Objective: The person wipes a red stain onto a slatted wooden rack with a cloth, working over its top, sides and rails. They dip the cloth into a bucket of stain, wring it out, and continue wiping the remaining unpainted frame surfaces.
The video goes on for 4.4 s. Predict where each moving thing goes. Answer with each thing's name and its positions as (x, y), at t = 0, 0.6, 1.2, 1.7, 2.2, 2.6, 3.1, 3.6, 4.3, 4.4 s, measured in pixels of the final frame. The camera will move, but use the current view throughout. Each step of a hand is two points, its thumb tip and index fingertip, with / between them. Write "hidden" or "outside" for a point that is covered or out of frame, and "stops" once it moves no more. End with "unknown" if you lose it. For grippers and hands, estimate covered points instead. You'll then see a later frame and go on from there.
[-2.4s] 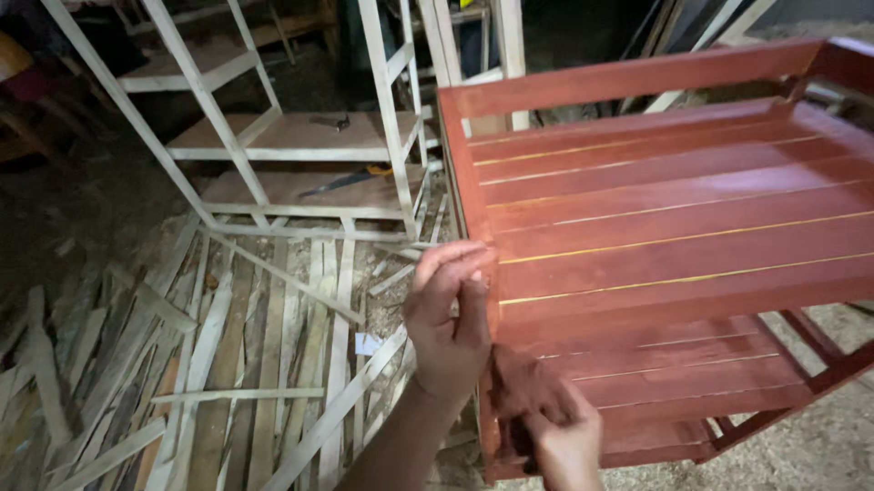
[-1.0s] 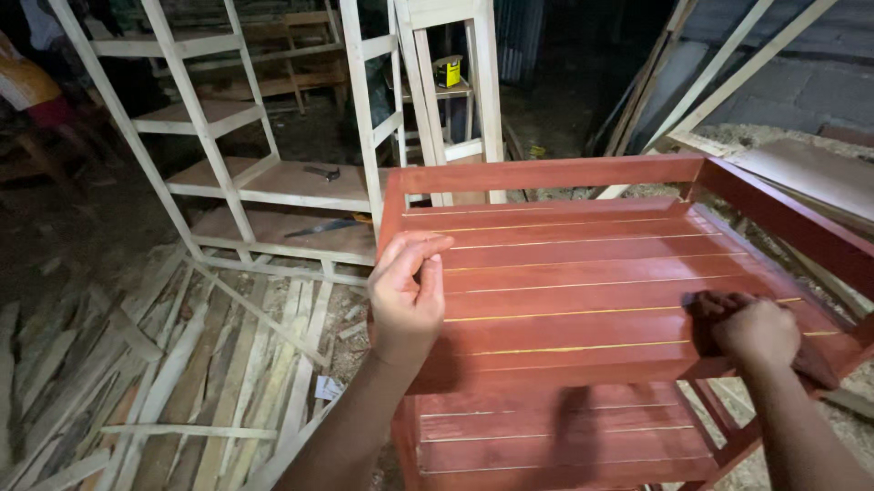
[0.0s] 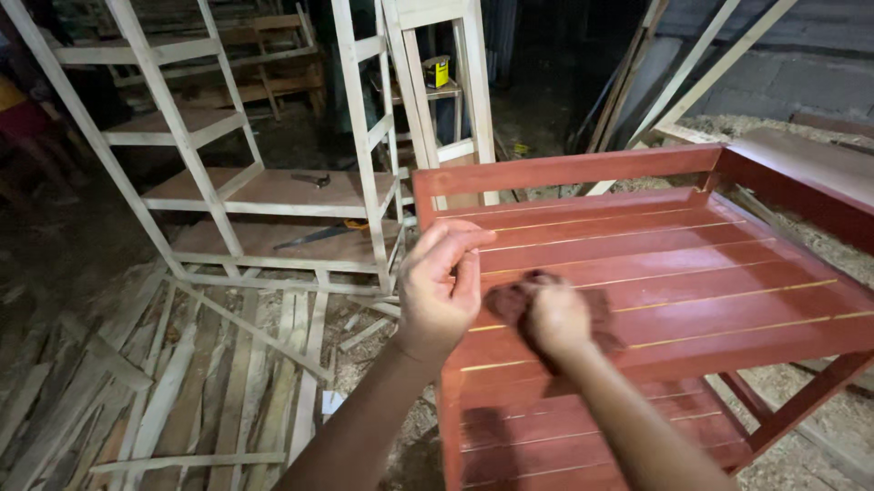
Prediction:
red-stained cloth: (519, 303) (757, 265) (578, 265) (500, 277) (621, 251) (679, 244) (476, 263) (485, 233) (505, 240) (498, 237)
left hand: (470, 247)/(487, 237) (518, 225)/(535, 215) (454, 212)/(472, 203) (456, 213)/(476, 206) (447, 199)/(466, 189) (402, 218)/(418, 209) (377, 210)/(393, 204) (372, 218)/(391, 215) (398, 196)/(411, 191) (398, 198)/(411, 193)
right hand: (524, 306)/(519, 293) (752, 258)/(762, 259) (560, 258)/(559, 253) (453, 292)/(447, 278) (618, 249)/(625, 238) (658, 235)/(681, 235) (470, 269)/(463, 257) (452, 259)/(456, 241) (508, 236)/(511, 216) (501, 227)/(509, 201)

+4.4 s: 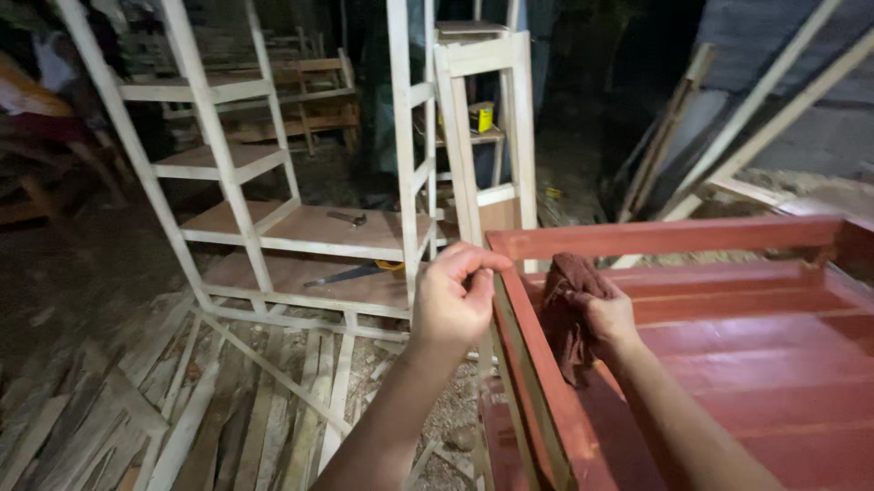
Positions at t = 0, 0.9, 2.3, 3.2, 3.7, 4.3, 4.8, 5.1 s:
red-stained cloth: (568, 303) (535, 274) (550, 318) (642, 472) (579, 435) (614, 474) outside outside
left hand: (487, 271)/(504, 267) (469, 277)/(484, 268) (524, 277)/(540, 271) (557, 345)/(578, 340) (563, 352)/(588, 351) (594, 393)/(618, 400) (525, 422)/(544, 426) (506, 416)/(523, 422)
right hand: (573, 293)/(580, 263) (553, 265)/(549, 255) (543, 314)/(532, 294) (652, 452)/(627, 418) (566, 446)/(558, 410) outside/(637, 454) outside outside

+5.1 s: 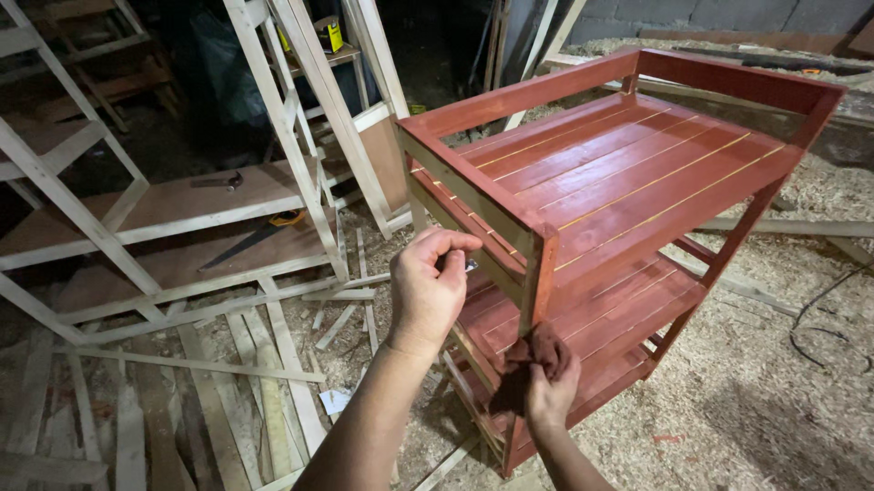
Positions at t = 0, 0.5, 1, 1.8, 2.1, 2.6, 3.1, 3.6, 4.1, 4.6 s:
red-stained cloth: (533, 360) (548, 224) (567, 277) (557, 273) (561, 279) (552, 309) (530, 384) (532, 387) (557, 292) (614, 320)
left hand: (459, 249)/(473, 246) (483, 246)/(501, 241) (539, 252)/(556, 246) (516, 234)/(528, 218) (510, 237)/(521, 223) (508, 252)/(523, 237) (509, 262)/(528, 247) (512, 263)/(532, 247) (534, 208)/(557, 190) (576, 178)/(604, 162)
right hand: (536, 361)/(557, 337) (557, 240)/(590, 201) (551, 293)/(576, 268) (522, 281)/(592, 253) (540, 286)/(584, 263) (534, 327)/(560, 302) (529, 401)/(554, 369) (537, 375)/(551, 357) (556, 281)/(571, 253) (602, 318)/(654, 293)

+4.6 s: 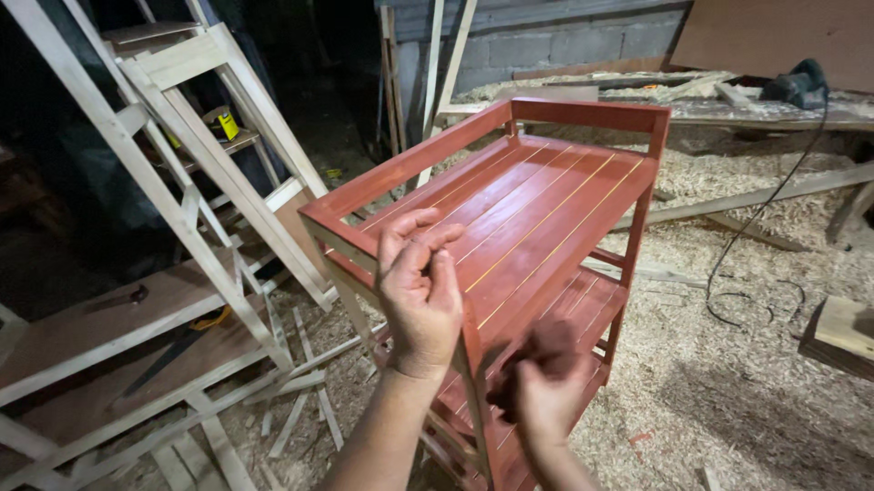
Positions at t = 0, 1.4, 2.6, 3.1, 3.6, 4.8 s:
red-stained cloth: (533, 360) (612, 219) (648, 174) (624, 302) (622, 269) (632, 253)
left hand: (441, 253)/(460, 235) (589, 162)/(609, 140) (595, 155)/(614, 134) (602, 177)/(618, 161) (610, 171)/(625, 156) (610, 160)/(625, 139)
right hand: (521, 362)/(560, 324) (608, 211)/(622, 203) (653, 167)/(665, 148) (625, 279)/(622, 268) (623, 250)/(617, 239) (634, 241)/(622, 230)

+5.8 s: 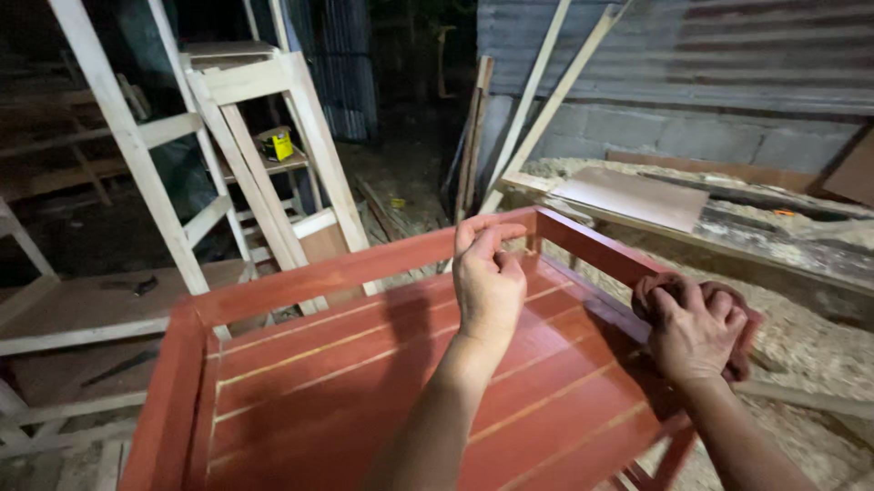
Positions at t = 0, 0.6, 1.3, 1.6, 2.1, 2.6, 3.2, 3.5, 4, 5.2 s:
red-stained cloth: (690, 307) (584, 264) (567, 251) (620, 281) (783, 363) outside hidden outside hidden hidden
left hand: (498, 255)/(517, 233) (488, 260)/(498, 240) (482, 266)/(493, 248) (506, 274)/(521, 253) (617, 295)/(645, 280) outside unknown
right hand: (662, 323)/(655, 296) (541, 276)/(552, 262) (532, 260)/(535, 254) (572, 282)/(574, 269) (700, 365)/(705, 348) outside unknown

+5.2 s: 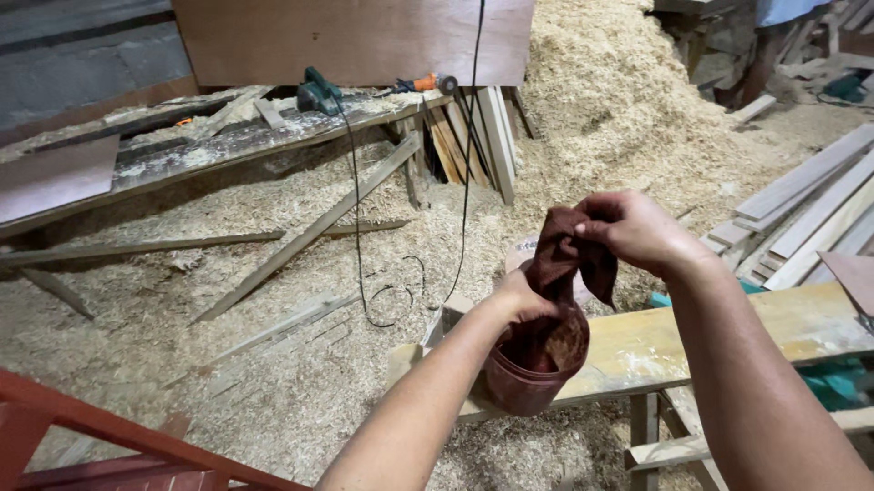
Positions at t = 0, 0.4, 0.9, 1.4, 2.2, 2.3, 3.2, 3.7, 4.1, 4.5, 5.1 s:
red-stained cloth: (560, 266) (551, 292) (541, 297) (543, 347) (543, 324) (544, 322) (569, 272) (566, 274) (581, 283) (580, 286) (573, 293)
left hand: (561, 315)/(546, 280) (529, 288)/(527, 271) (539, 279)/(532, 258) (541, 342)/(587, 285) (528, 329)/(530, 316) (528, 340)/(528, 328) (570, 306)/(536, 294) (564, 331)/(558, 315) (555, 315)/(538, 295) (526, 282)/(543, 289) (540, 298)/(551, 298)
right hand: (578, 230)/(574, 222) (588, 280)/(585, 266) (523, 324)/(528, 274) (540, 334)/(526, 291) (531, 335)/(534, 322) (528, 339)/(535, 321) (543, 280)/(559, 264) (548, 282)/(561, 249) (580, 255)/(592, 253) (575, 261)/(589, 262) (566, 282)/(572, 274)

